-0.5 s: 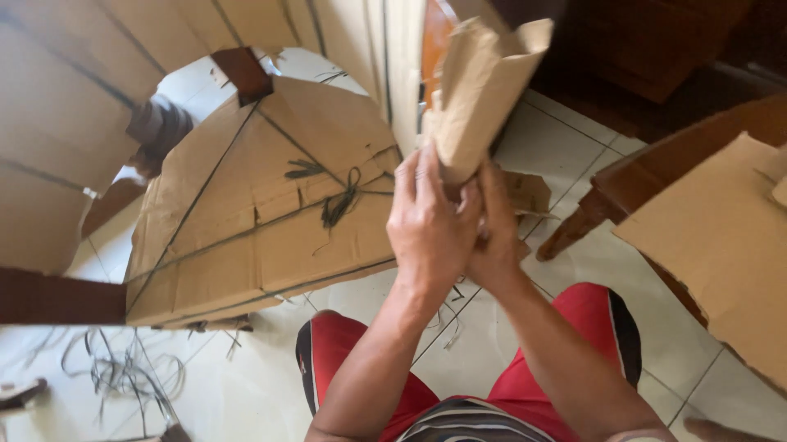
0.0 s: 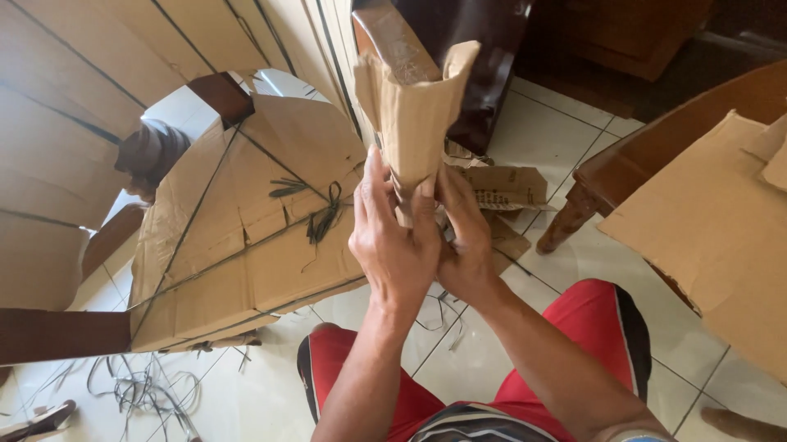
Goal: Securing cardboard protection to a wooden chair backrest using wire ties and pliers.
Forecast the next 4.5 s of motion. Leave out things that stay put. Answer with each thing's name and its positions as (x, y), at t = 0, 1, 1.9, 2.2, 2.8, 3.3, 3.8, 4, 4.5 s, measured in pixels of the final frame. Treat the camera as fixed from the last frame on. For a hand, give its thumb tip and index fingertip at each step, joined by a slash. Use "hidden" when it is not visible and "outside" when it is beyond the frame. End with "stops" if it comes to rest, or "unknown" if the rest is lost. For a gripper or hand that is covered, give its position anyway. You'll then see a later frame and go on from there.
folded cardboard strip: (416, 120) (424, 123) (398, 138) (393, 145) (385, 151) (396, 145) (417, 126) (408, 140) (394, 146)
gray plastic tie string: hidden hidden hidden (388, 182) (382, 181) (321, 167) (422, 231) (430, 237) (416, 202)
left hand: (429, 182)/(378, 150) (431, 186)/(376, 157) (392, 179)/(368, 160) (397, 177)/(387, 172) (391, 188)/(369, 170) (318, 183)/(324, 185) (429, 247)/(435, 244) (435, 248)/(436, 242) (461, 244)/(468, 229)
right hand: (417, 215)/(439, 162) (449, 173)/(441, 156) (407, 179)/(426, 167) (408, 181)/(427, 167) (404, 181)/(423, 164) (409, 179)/(430, 163) (409, 183)/(440, 172) (401, 191)/(436, 177) (418, 210)/(438, 226)

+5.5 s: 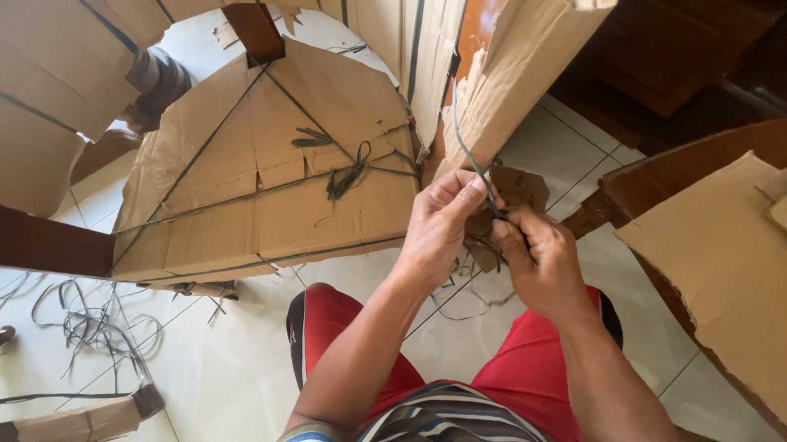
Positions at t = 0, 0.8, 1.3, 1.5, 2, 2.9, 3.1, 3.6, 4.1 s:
gray plastic tie string: (489, 194) (476, 200) (474, 176) (475, 177) (475, 181) (513, 196) stops
left hand: (485, 176)/(491, 189) (461, 170)/(482, 178) (481, 179)/(489, 186) (480, 180)/(488, 188) (484, 181)/(489, 188) (505, 183)/(494, 193) stops
right hand: (499, 223)/(500, 243) (494, 248)/(495, 272) (551, 218)/(530, 211) (550, 237)/(534, 239) (498, 248)/(495, 249) (584, 293)/(573, 283) (605, 277)/(594, 278) (596, 273)/(583, 275) (612, 263)/(599, 263)

